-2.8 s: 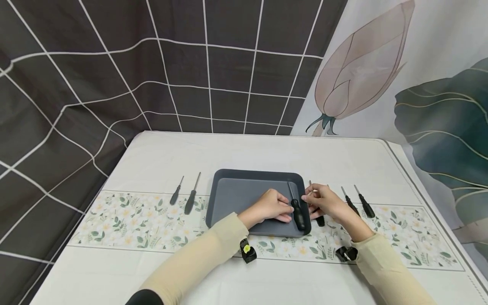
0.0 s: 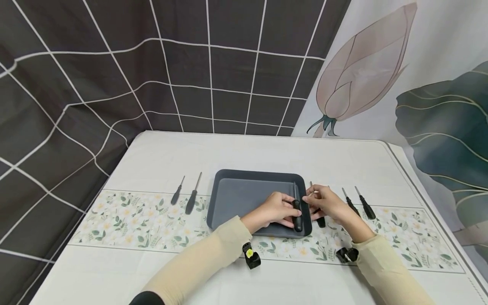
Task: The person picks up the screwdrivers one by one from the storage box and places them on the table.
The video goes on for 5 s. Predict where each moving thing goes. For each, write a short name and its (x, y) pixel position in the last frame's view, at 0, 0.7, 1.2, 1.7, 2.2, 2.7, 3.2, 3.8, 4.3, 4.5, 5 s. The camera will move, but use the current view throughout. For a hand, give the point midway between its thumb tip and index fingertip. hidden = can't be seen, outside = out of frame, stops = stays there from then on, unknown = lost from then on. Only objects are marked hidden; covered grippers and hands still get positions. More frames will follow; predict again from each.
large black-handled screwdriver: (297, 211) (292, 211) (290, 210) (286, 207) (281, 206) (276, 204) (266, 201) (256, 200) (247, 199) (243, 199) (237, 197)
left hand: (303, 208) (298, 208) (296, 206) (291, 205) (287, 204) (280, 201) (270, 198) (259, 196) (250, 196) (246, 195) (239, 193)

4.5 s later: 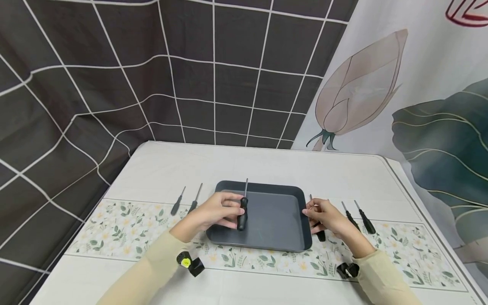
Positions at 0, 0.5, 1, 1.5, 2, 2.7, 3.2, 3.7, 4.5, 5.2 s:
large black-handled screwdriver: (243, 209) (237, 207) (231, 206) (222, 206) (215, 204) (206, 205) (199, 203) (192, 203) (181, 198) (173, 196)
left hand: (246, 206) (239, 203) (232, 203) (225, 202) (217, 201) (206, 200) (199, 199) (192, 198) (180, 194) (173, 191)

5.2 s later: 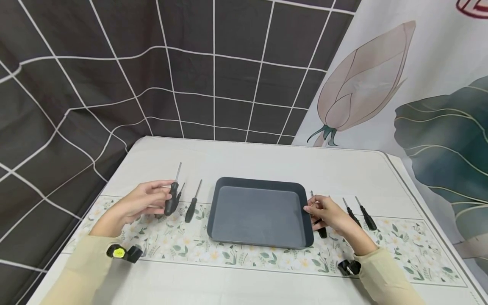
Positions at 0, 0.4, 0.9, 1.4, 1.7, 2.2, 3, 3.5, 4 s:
large black-handled screwdriver: (172, 194) (167, 194) (163, 193) (160, 192) (160, 193) (161, 194) (164, 195) stops
left hand: (173, 189) (167, 187) (163, 187) (161, 187) (161, 187) (161, 190) (165, 191) stops

